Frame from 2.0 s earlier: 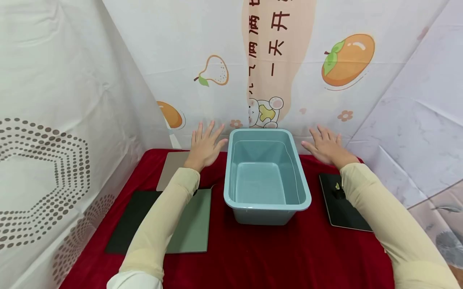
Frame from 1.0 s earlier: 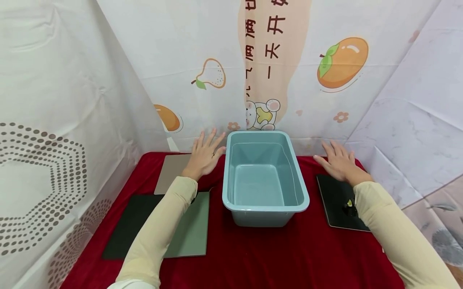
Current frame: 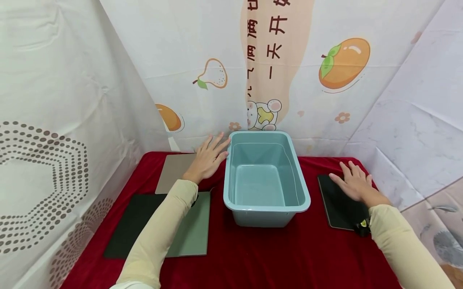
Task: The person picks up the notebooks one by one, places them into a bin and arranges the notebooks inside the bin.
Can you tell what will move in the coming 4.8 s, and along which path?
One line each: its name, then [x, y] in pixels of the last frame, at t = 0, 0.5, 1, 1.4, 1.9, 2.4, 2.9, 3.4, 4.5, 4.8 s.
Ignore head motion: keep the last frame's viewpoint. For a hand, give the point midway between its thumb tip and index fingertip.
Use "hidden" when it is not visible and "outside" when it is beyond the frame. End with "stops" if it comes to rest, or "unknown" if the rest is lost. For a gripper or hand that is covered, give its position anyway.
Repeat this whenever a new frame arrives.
right hand: [337, 169] [342, 180] [345, 186] [349, 188] [355, 194] [355, 196] [355, 192] [355, 190] [357, 182] [359, 180]

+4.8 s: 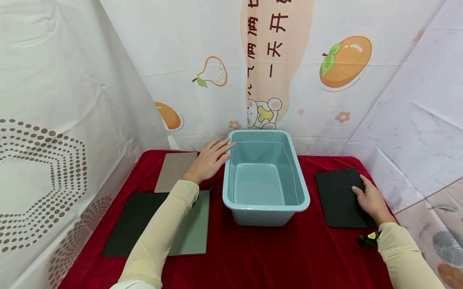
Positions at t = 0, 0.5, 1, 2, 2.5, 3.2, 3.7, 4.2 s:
black notebook: [343, 198] [344, 195] [347, 188] [347, 171] [348, 166] [341, 154] [335, 148] [328, 141]
right hand: [359, 180] [360, 175] [364, 168] [365, 152] [367, 145] [359, 132] [352, 125] [345, 117]

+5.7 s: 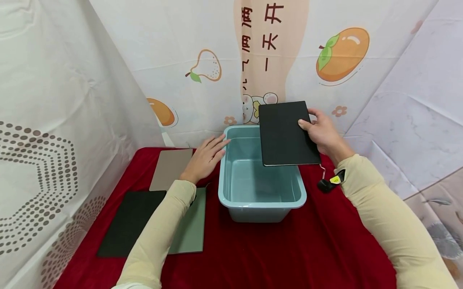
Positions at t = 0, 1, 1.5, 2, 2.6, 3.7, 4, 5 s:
black notebook: [287, 134] [267, 141] [261, 145] [257, 150] [254, 156] [251, 164] [251, 166] [249, 173]
right hand: [302, 113] [281, 121] [276, 126] [272, 131] [268, 137] [268, 141] [268, 142] [263, 149]

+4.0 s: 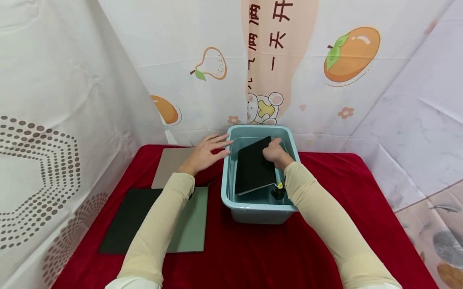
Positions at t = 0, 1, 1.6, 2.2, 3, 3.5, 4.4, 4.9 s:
black notebook: [255, 166] [252, 173] [253, 175] [254, 178] stops
right hand: [273, 143] [267, 150] [262, 155] [257, 161] [251, 159] [256, 146] [263, 133] [276, 143]

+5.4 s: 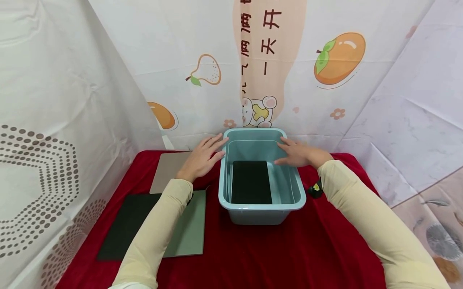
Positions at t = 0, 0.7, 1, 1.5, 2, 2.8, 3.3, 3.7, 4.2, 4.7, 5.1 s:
right hand: [275, 153] [279, 154] [282, 154] [284, 155] stops

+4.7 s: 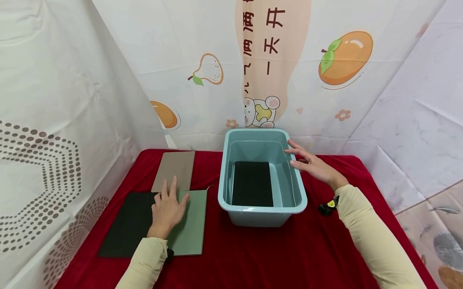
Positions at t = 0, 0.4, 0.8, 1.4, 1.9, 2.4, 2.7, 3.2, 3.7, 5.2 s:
left hand: [178, 186] [178, 195] [175, 200] [175, 204] [174, 204] [172, 206] [173, 211] [173, 207] [172, 204] [166, 198]

